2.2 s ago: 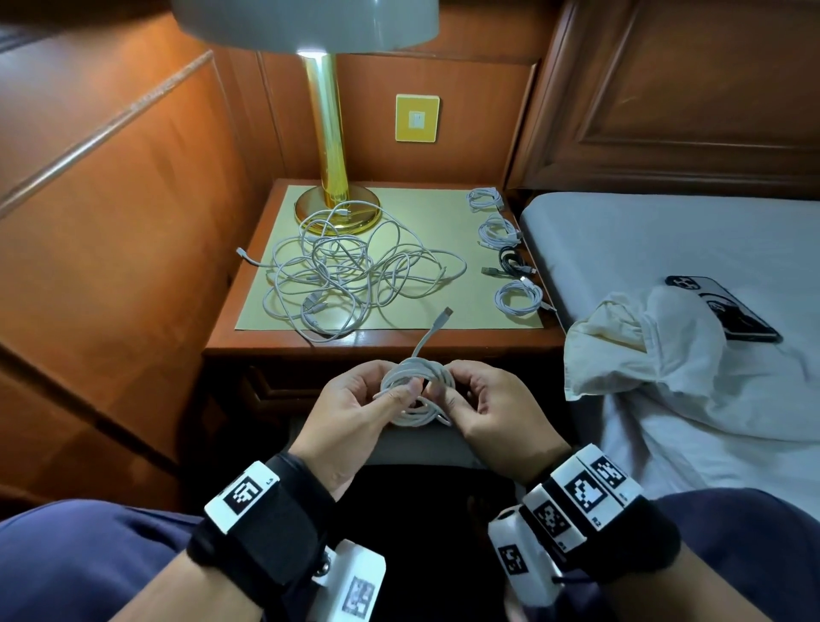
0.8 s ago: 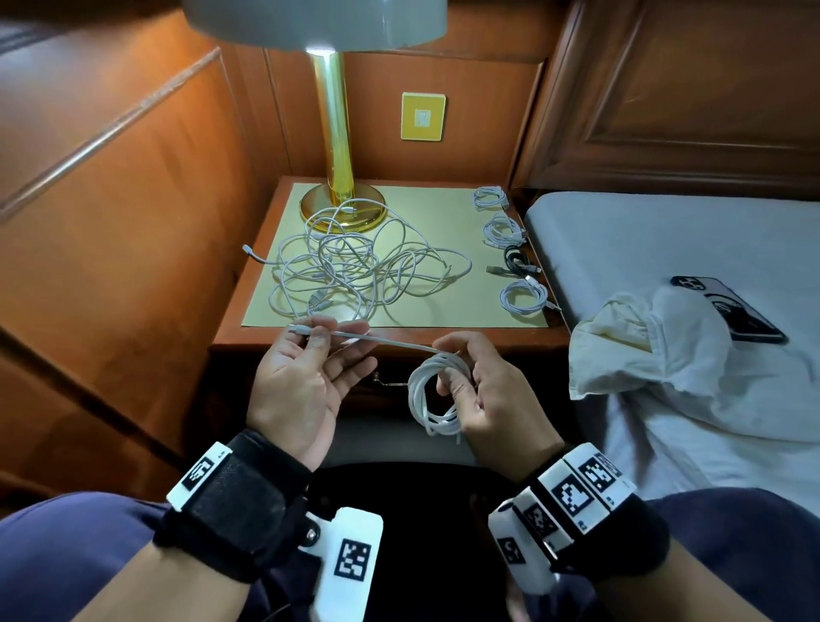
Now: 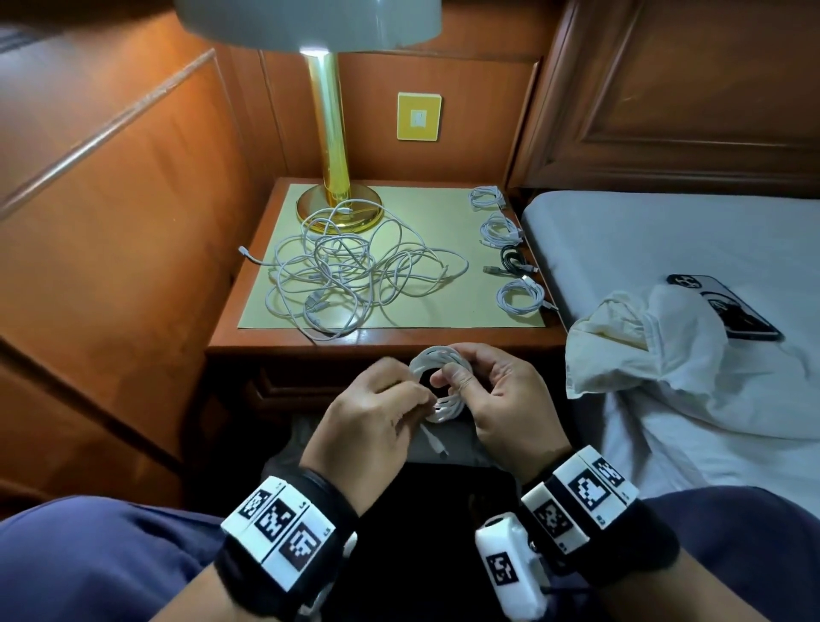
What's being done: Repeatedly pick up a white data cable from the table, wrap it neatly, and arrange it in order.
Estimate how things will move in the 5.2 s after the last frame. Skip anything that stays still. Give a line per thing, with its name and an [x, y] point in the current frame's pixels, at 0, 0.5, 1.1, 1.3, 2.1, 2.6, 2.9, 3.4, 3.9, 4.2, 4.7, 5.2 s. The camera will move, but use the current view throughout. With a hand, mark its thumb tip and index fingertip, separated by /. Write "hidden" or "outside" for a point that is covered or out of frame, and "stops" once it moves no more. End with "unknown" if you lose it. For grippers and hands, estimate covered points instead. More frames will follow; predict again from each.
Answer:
white data cable: [438, 382] [437, 375] [505, 294] [525, 287] [540, 275] [550, 271] [525, 289] [490, 284] [476, 302] [474, 288] stops
left hand: [426, 405]/[429, 399] [417, 401]/[406, 398] [482, 287]/[470, 290] [516, 272]/[504, 272] [537, 278]/[508, 261] [512, 290]/[518, 298] [486, 325]/[487, 326] [475, 281]/[477, 299] [467, 289]/[460, 309] [443, 293]/[442, 309] [407, 311]/[393, 300] [361, 312]/[348, 312]
right hand: [447, 365]/[438, 359] [447, 356]/[436, 346] [517, 274]/[515, 264] [530, 266]/[530, 257] [548, 262]/[544, 254] [560, 257]/[556, 251] [531, 272]/[527, 265] [493, 268]/[491, 266] [483, 296]/[493, 291] [489, 298]/[496, 314] [448, 301]/[465, 321] [393, 292]/[407, 274]

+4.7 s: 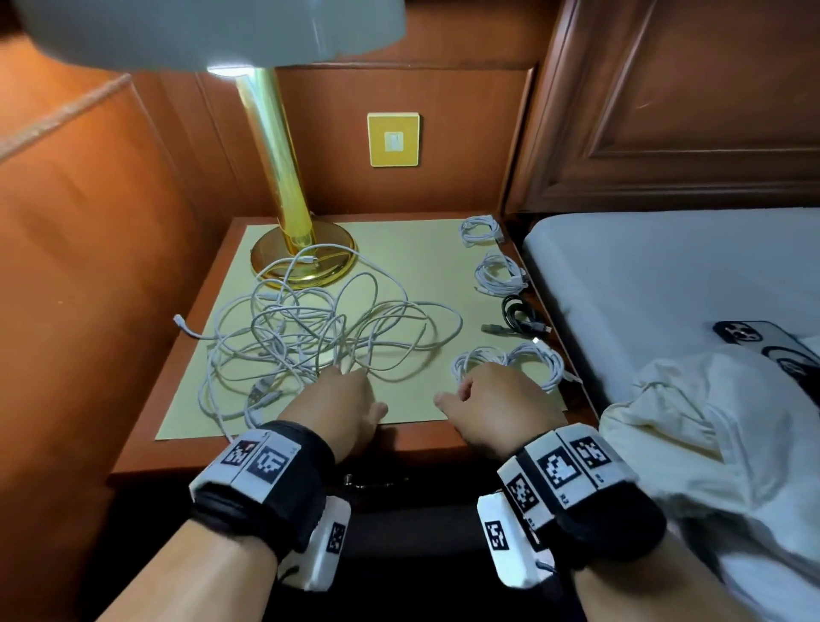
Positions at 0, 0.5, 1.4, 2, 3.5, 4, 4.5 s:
white data cable: hidden hidden [200, 389] [215, 396] [259, 356] [239, 365] [275, 325]
left hand: [383, 402]/[366, 382] [323, 405]/[307, 404] [178, 387]/[182, 402] [164, 434]/[116, 507] [154, 332]/[175, 328] [137, 351]/[171, 342] [176, 366]/[196, 343]
right hand: [437, 392]/[461, 415] [361, 384]/[382, 349] [293, 386]/[318, 392] [227, 414]/[211, 334] [303, 358]/[303, 356] [285, 333]/[272, 342] [309, 280]/[281, 278]

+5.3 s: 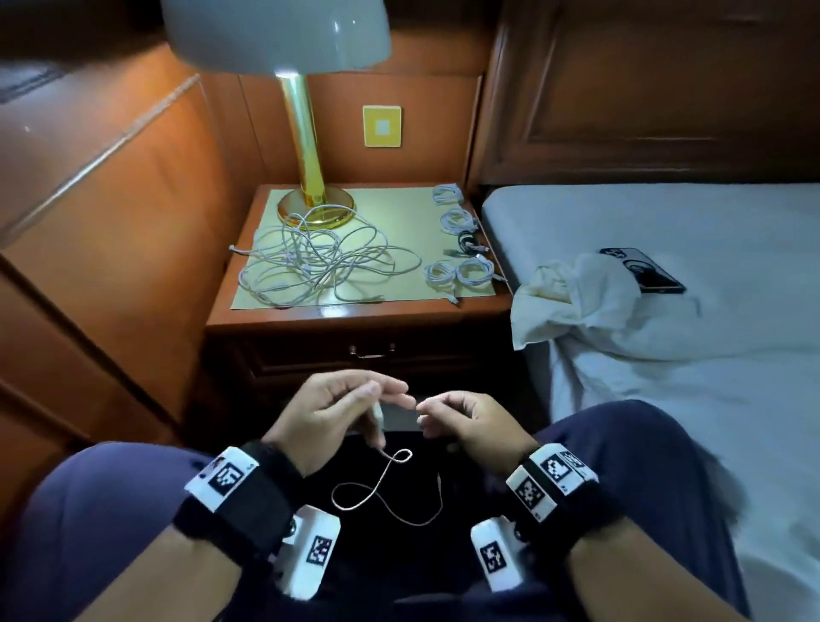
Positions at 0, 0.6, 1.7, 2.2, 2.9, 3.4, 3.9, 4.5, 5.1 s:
white data cable: [441, 274] [441, 274] [419, 278] [421, 284] stops
white data cable: [387, 462] [392, 401] [329, 375] [352, 374] [392, 415] [408, 391] [402, 371] [385, 397] [389, 417]
left hand: [380, 386]/[399, 391] [369, 387]/[375, 350] [317, 307]/[327, 326] [347, 332]/[347, 354] [385, 415]/[382, 415] [341, 395]/[338, 410] [337, 387]/[349, 381] [372, 384]/[383, 374] [375, 367]/[379, 385]
right hand: [423, 401]/[417, 412] [410, 379]/[394, 396] [408, 288]/[407, 299] [370, 346]/[384, 368] [437, 360]/[418, 357] [468, 367]/[451, 361] [472, 353]/[455, 350] [397, 395]/[411, 437] [407, 370]/[404, 384]

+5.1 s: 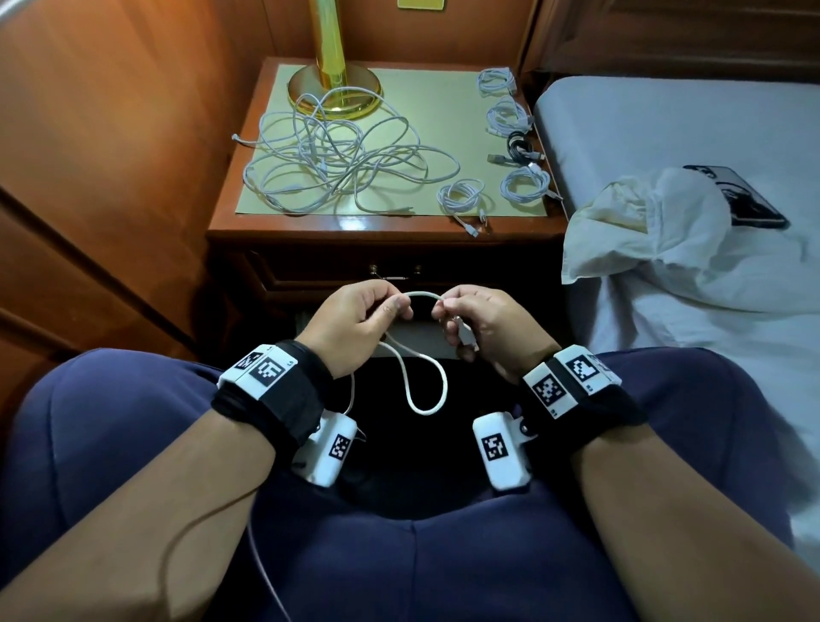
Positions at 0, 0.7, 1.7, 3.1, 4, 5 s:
white data cable: [416, 353] [415, 272] [418, 339] [409, 318] [397, 290] [492, 237]
left hand: [403, 295]/[407, 317] [391, 297]/[394, 316] [415, 313]/[426, 315] [393, 282]/[402, 276] [368, 263]/[368, 276] [324, 250]/[326, 250]
right hand: [441, 301]/[436, 318] [524, 246]/[514, 250] [442, 316]/[428, 334] [438, 295]/[419, 317] [459, 274]/[462, 302] [537, 234]/[522, 235]

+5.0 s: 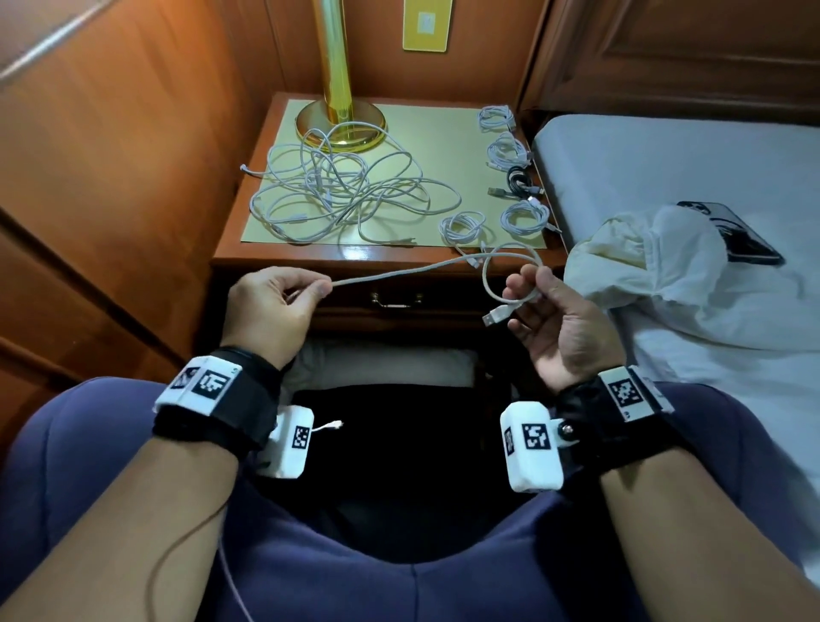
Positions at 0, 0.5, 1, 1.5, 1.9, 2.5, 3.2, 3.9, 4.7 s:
white data cable: [493, 272] [431, 339] [427, 358] [438, 359] [487, 306] [465, 321] [437, 356] [423, 335] [424, 332]
left hand: [327, 281]/[329, 281] [410, 333]/[412, 338] [399, 326]/[399, 333] [386, 312]/[387, 319] [350, 308]/[359, 311] [425, 383]/[419, 391] [399, 326]/[406, 320] [407, 321]/[402, 316] [408, 320]/[394, 311]
right hand: [538, 269]/[523, 271] [443, 332]/[437, 347] [441, 336]/[434, 359] [454, 322]/[467, 351] [525, 276]/[523, 302] [478, 303]/[465, 322] [445, 313]/[470, 342] [428, 317]/[420, 335] [443, 319]/[448, 350]

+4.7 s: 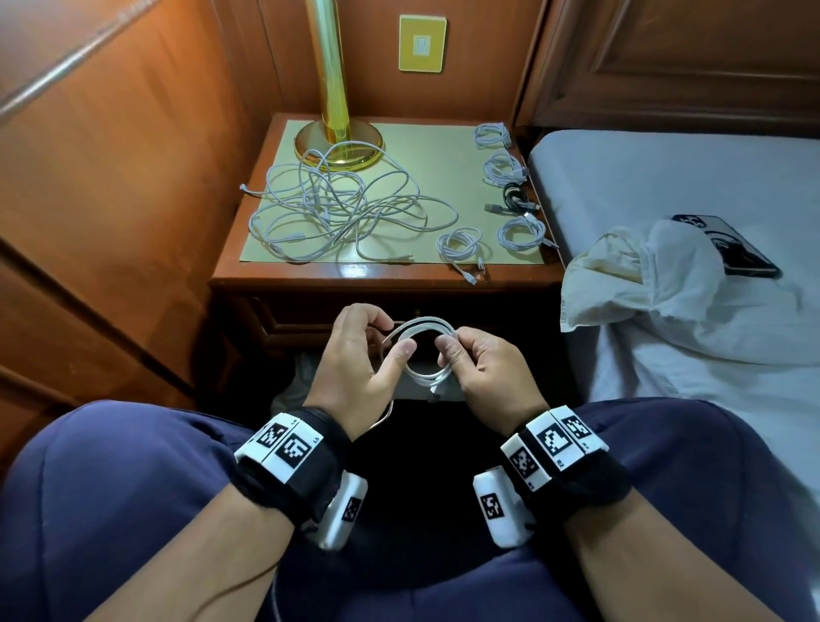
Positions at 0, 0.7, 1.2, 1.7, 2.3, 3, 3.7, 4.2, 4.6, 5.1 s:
white data cable: [422, 351] [423, 359] [427, 346] [502, 306] [432, 364] [422, 378] [432, 364] [426, 355] [419, 355] [434, 339]
left hand: [405, 340]/[391, 331] [403, 346]/[411, 331] [385, 342]/[380, 350] [359, 316]/[364, 329] [417, 356]/[417, 360] [401, 345]/[401, 346] [417, 361]/[424, 354] [412, 356]/[411, 343] [422, 365]/[411, 338] [399, 362]/[407, 351]
right hand: [440, 338]/[445, 369] [432, 343]/[437, 368] [445, 330]/[454, 355] [525, 292]/[525, 320] [432, 356]/[427, 364] [439, 343]/[418, 371] [450, 339]/[447, 370] [445, 336]/[444, 369] [443, 336]/[436, 357] [454, 325]/[440, 341]

